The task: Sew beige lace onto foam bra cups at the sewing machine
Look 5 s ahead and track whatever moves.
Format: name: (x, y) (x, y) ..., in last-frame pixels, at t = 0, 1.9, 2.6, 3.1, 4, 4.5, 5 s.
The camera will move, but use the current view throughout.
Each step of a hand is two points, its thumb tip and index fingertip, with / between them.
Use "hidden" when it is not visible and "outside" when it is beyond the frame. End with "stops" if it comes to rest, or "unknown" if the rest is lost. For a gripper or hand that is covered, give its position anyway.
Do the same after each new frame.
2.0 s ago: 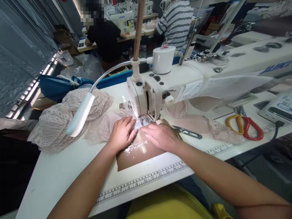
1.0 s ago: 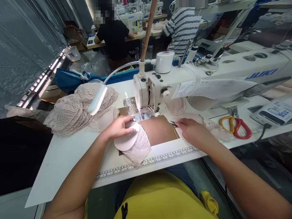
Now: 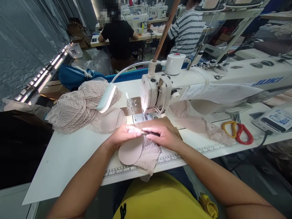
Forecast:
small black thread snips: (151, 133) (154, 127) (152, 126) (153, 127) (152, 127) (148, 134) (149, 143)
foam bra cup with beige lace: (138, 152) (140, 141) (138, 140) (133, 135) (133, 128) (144, 155) (145, 149)
foam bra cup with beige lace: (109, 120) (109, 120) (109, 120) (109, 120) (109, 120) (109, 120) (115, 131)
left hand: (142, 134)/(144, 134) (136, 118)/(135, 119) (143, 128)/(145, 119) (139, 125)/(145, 118) (140, 124)/(142, 117) (147, 148)/(153, 142) (122, 122)/(120, 120)
right hand: (146, 136)/(141, 129) (153, 128)/(149, 127) (153, 129)/(148, 124) (152, 128)/(148, 127) (151, 128)/(145, 125) (148, 134)/(140, 126) (154, 143)/(144, 142)

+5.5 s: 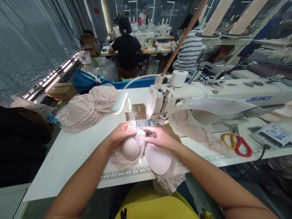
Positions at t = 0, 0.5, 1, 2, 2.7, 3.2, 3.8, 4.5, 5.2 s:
small black thread snips: (150, 132) (149, 140) (147, 133) (144, 135) (147, 136) (150, 135) (153, 133) (153, 134) (154, 136)
foam bra cup with beige lace: (129, 148) (126, 148) (131, 152) (132, 153) (134, 155) (142, 139) (141, 133) (143, 130) (141, 128)
left hand: (138, 132)/(135, 131) (128, 137)/(130, 133) (139, 138)/(139, 136) (142, 137)/(138, 140) (143, 137)/(142, 139) (140, 124)/(141, 122) (146, 136)/(149, 128) (148, 132)/(151, 125) (145, 131)/(149, 126)
right hand: (145, 138)/(144, 134) (143, 142)/(148, 146) (142, 135)/(141, 138) (142, 136)/(142, 137) (142, 137)/(144, 135) unknown

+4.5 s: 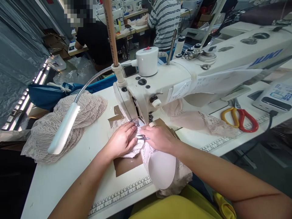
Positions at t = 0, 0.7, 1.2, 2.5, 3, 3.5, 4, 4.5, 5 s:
small black thread snips: (143, 137) (145, 139) (143, 139) (172, 147) (98, 146) (100, 127) (201, 122) outside (151, 169)
foam bra cup with beige lace: (166, 170) (166, 170) (166, 170) (163, 166) (102, 158) (84, 110) (80, 107) stops
foam bra cup with beige lace: (128, 139) (127, 137) (126, 136) (118, 135) (79, 184) (51, 140) (48, 138) stops
foam bra cup with beige lace: (205, 123) (205, 123) (205, 123) (205, 123) (205, 123) (205, 123) (185, 118) outside (101, 218)
foam bra cup with beige lace: (172, 108) (172, 108) (172, 108) (172, 108) (172, 108) (172, 108) (172, 108) (180, 162) (65, 195)
left hand: (136, 138)/(138, 127) (133, 137)/(137, 129) (135, 137)/(139, 130) (126, 138)/(127, 134) (63, 176)/(64, 178) (61, 142)/(45, 128) (97, 164)/(98, 145) (182, 206)/(186, 210) (96, 196)/(104, 189)
right hand: (147, 138)/(144, 136) (148, 139)/(140, 134) (148, 138)/(141, 133) (161, 155)/(170, 157) (77, 161)/(84, 158) (96, 131)/(86, 130) (200, 125)/(200, 123) outside (152, 184)/(141, 176)

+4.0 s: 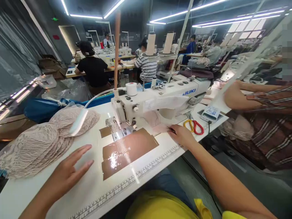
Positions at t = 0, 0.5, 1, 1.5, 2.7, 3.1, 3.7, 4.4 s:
small black thread snips: (172, 130) (178, 197) (137, 161) (106, 170) (151, 142) stops
foam bra cup with beige lace: (162, 128) (162, 194) (89, 208) (92, 208) (150, 187) (139, 188) (124, 189) (130, 196)
foam bra cup with beige lace: (152, 118) (155, 154) (61, 184) (77, 177) (81, 181) (41, 200) (54, 189) (54, 189)
left hand: (89, 162)/(91, 147) (152, 173)/(157, 181) (89, 180)/(95, 179) (99, 193)/(106, 179) (101, 178)/(104, 169) (84, 188)/(76, 170) (105, 211)/(119, 207) (119, 187)/(124, 196)
right hand: (170, 131)/(170, 130) (183, 212)/(176, 206) (134, 166)/(127, 168) (100, 180)/(97, 183) (152, 175)/(140, 170) unknown

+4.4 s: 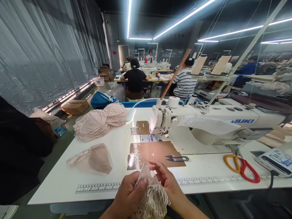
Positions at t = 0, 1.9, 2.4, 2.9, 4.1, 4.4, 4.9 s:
foam bra cup with beige lace: (151, 195) (161, 167) (167, 169) (164, 175) (154, 181) (155, 182) (158, 181)
right hand: (150, 183)/(148, 166) (169, 171)/(162, 171) (173, 168)/(169, 171) (175, 172)/(173, 172) (155, 171)/(158, 176) (156, 168)/(157, 172) (156, 168)/(158, 172)

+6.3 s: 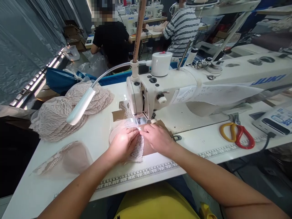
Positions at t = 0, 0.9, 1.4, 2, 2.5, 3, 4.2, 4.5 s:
foam bra cup with beige lace: (128, 139) (124, 128) (120, 128) (100, 146) (98, 148) (75, 163) stops
foam bra cup with beige lace: (66, 160) (66, 160) (66, 160) (67, 178) (128, 182) (141, 178) (133, 181) (133, 176)
left hand: (139, 137)/(141, 135) (135, 128)/(139, 124) (132, 130)/(132, 121) (47, 172)/(52, 175) (109, 156)/(108, 148) (109, 199)/(110, 161) (118, 194)/(126, 178) (112, 172)/(120, 163)
right hand: (147, 135)/(142, 134) (149, 132)/(140, 130) (146, 131)/(139, 128) (137, 153)/(132, 141) (139, 178)/(132, 164) (155, 212)/(154, 212) (143, 165)/(144, 146) (152, 152)/(144, 158)

